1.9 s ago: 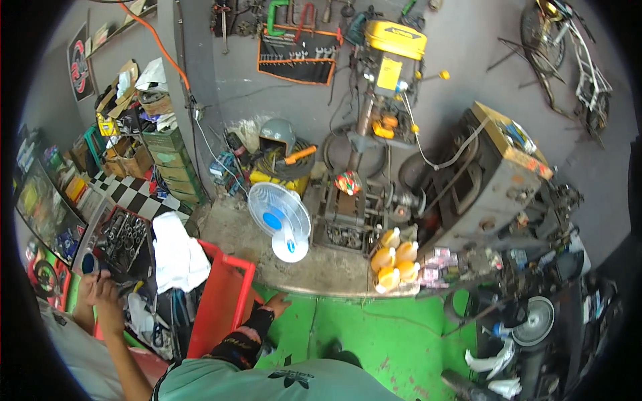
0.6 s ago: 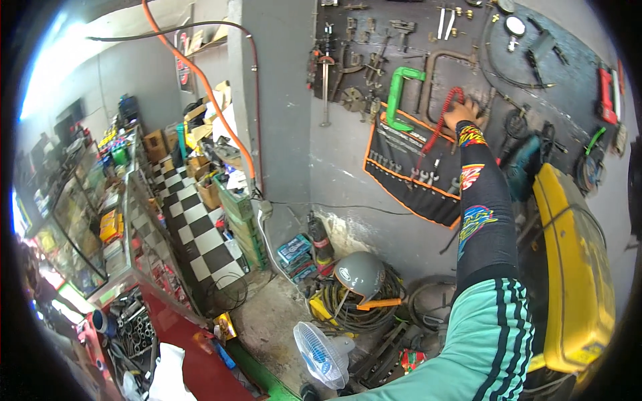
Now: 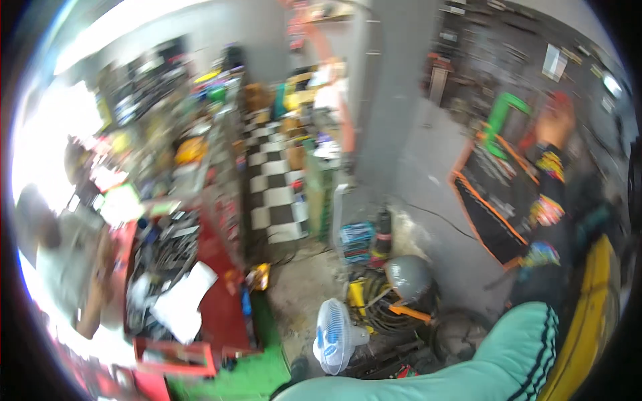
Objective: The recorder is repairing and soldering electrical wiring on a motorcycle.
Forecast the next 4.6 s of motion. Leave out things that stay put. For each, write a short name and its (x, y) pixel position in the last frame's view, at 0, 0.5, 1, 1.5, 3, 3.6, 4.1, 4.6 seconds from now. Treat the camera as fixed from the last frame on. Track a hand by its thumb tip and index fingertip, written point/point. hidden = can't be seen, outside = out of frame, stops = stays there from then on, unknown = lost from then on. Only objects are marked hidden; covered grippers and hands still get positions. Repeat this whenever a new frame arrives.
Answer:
test light with red coiled cord: (532, 132) outside hidden hidden (66, 321) (58, 269) (75, 228) (101, 208)
left hand: outside/(228, 400) outside unknown

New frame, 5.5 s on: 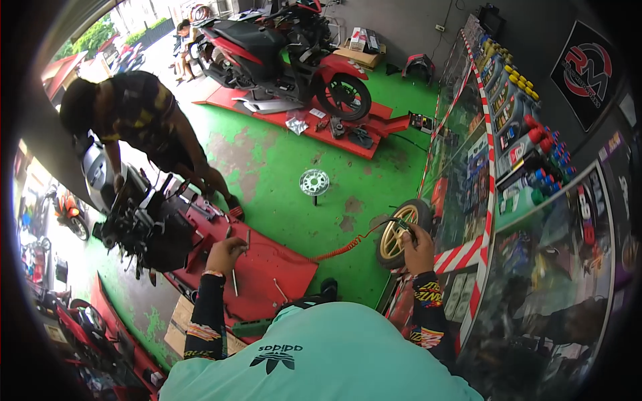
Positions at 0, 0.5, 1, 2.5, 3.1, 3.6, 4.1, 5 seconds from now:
test light with red coiled cord: (336, 252) (360, 139) (332, 101) (275, 79) (282, 99) (277, 103) (279, 103) (286, 89)
left hand: (243, 250)/(244, 245) (288, 110)/(269, 101) (270, 82)/(269, 82) (267, 76)/(265, 78) (287, 89)/(287, 88) (292, 89)/(288, 89) (297, 85)/(292, 85) (281, 84)/(281, 82)
right hand: (406, 234)/(409, 226) (423, 159)/(421, 160) (387, 104)/(386, 104) (304, 89)/(306, 89) (292, 111)/(292, 110) (295, 113)/(296, 113) (294, 116)/(296, 115) (289, 87)/(290, 89)

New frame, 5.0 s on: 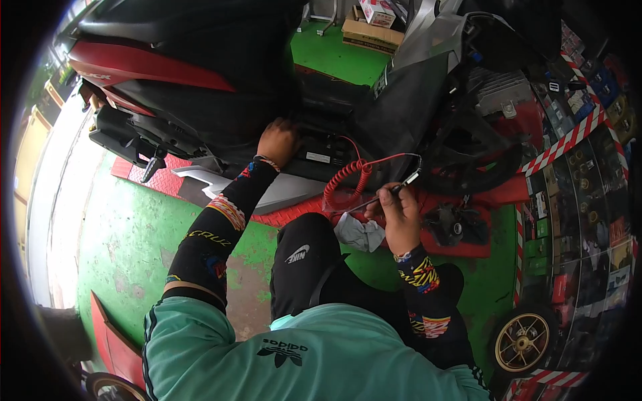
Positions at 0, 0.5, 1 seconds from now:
test light with red coiled cord: (343, 175) (348, 154) (354, 147)
right hand: (383, 192)/(381, 194) (332, 153)/(332, 150) (315, 130)/(321, 138)

